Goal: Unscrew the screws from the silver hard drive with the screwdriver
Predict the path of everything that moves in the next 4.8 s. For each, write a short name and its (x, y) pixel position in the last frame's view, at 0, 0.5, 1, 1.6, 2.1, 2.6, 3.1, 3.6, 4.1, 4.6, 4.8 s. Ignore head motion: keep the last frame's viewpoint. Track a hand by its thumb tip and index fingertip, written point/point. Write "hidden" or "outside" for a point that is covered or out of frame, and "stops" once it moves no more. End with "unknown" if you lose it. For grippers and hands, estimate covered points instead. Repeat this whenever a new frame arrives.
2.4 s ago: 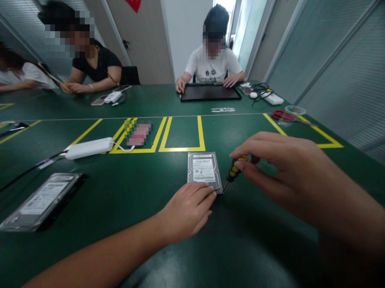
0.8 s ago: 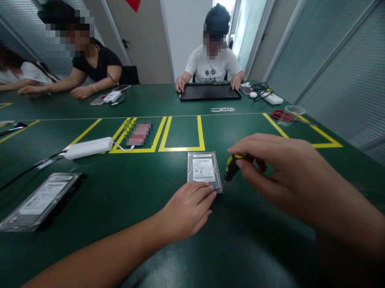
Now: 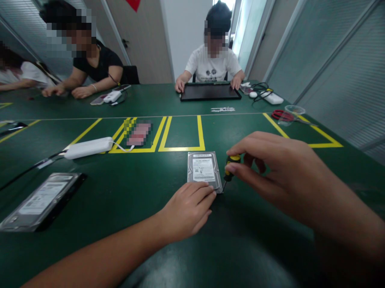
right hand: (231, 165)/(234, 166) (237, 165)/(229, 164) (234, 163)/(234, 168) (237, 162)/(235, 164) (235, 163)/(234, 158) (232, 164)/(231, 161) (235, 161)/(237, 161) (238, 162)/(239, 162) (241, 160)/(237, 161) (247, 159)/(240, 159) (239, 160)/(238, 160)

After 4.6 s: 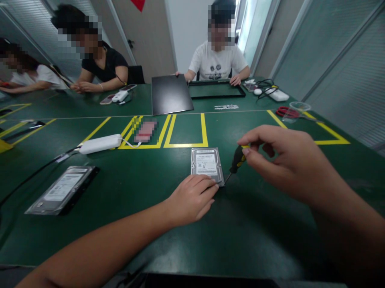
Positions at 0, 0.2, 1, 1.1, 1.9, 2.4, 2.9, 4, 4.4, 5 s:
right hand: (246, 150)/(240, 151) (239, 151)/(238, 152) (240, 152)/(237, 148) (241, 153)/(238, 149) (236, 155)/(235, 152) (233, 155)/(232, 151) (238, 154)/(230, 151) (237, 152)/(230, 148) (240, 151)/(228, 146) (233, 153)/(232, 147)

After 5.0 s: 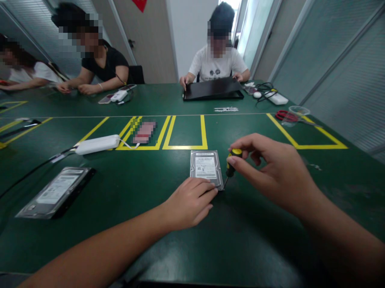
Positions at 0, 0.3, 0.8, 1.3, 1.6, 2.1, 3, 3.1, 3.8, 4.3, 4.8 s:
right hand: (233, 158)/(233, 152) (239, 159)/(231, 154) (239, 157)/(233, 152) (240, 156)/(233, 155) (243, 157)/(231, 154) (238, 159)/(235, 159) stops

